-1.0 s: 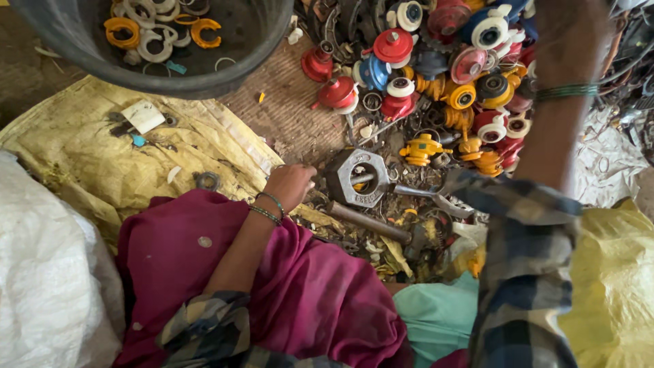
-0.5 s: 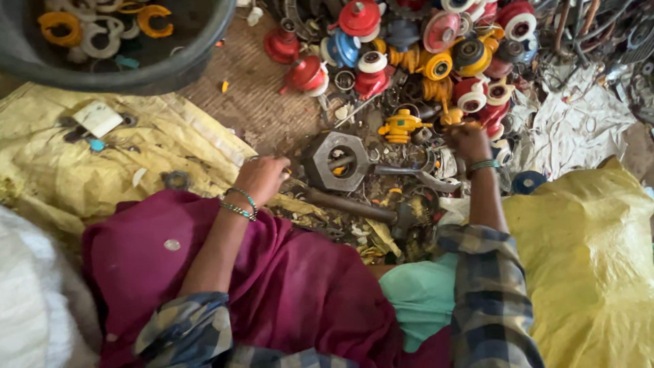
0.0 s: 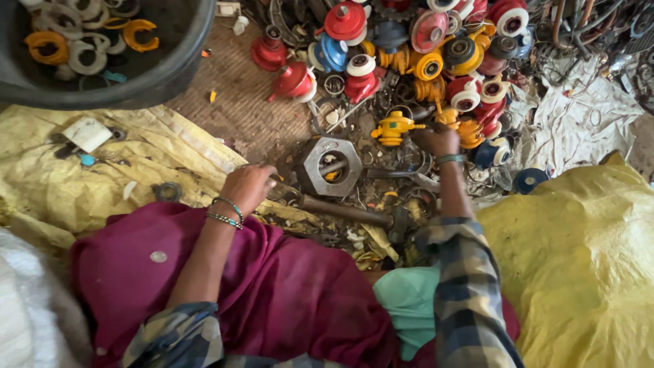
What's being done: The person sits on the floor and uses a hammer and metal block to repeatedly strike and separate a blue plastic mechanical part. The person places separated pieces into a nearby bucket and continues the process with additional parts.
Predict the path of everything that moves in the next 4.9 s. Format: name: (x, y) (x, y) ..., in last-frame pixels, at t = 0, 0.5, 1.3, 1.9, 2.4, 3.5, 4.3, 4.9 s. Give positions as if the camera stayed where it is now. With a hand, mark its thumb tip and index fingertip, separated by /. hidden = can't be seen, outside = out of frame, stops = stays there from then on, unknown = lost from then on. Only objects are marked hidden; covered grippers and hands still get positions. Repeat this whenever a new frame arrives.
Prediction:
metal ring: (400, 114) (400, 114) (400, 114) (400, 114) (400, 114) (400, 114) (400, 114) (417, 131)
right hand: (413, 129)/(422, 123) outside (424, 129)/(430, 123) (506, 17)/outside (421, 146)/(427, 140) (488, 0)/outside (404, 116)/(419, 102) (426, 131)/(420, 114)

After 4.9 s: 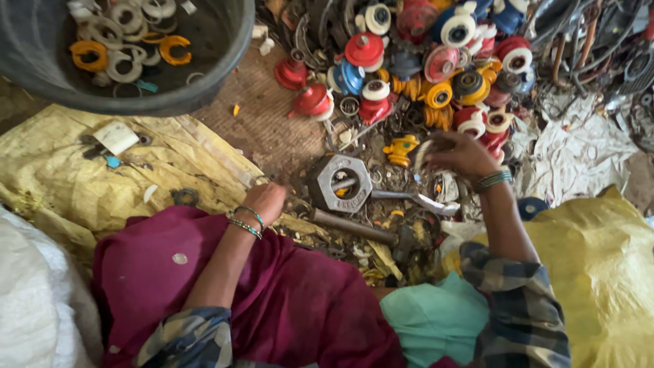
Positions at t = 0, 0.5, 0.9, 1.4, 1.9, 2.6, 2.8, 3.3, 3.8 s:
left hand: (278, 198)/(281, 197) (286, 207)/(283, 199) (278, 207)/(284, 199) (285, 212)/(283, 202) (288, 204)/(288, 197) (282, 193)/(282, 185) (275, 195)/(275, 185) (254, 202)/(257, 188) (278, 298)/(274, 298)
right hand: (433, 157)/(427, 140) outside (408, 132)/(414, 116) (419, 117)/(422, 115) (443, 68)/(446, 63) (413, 229)/(402, 202) (435, 213)/(436, 184) (562, 224)/(589, 215) (544, 212)/(562, 206)

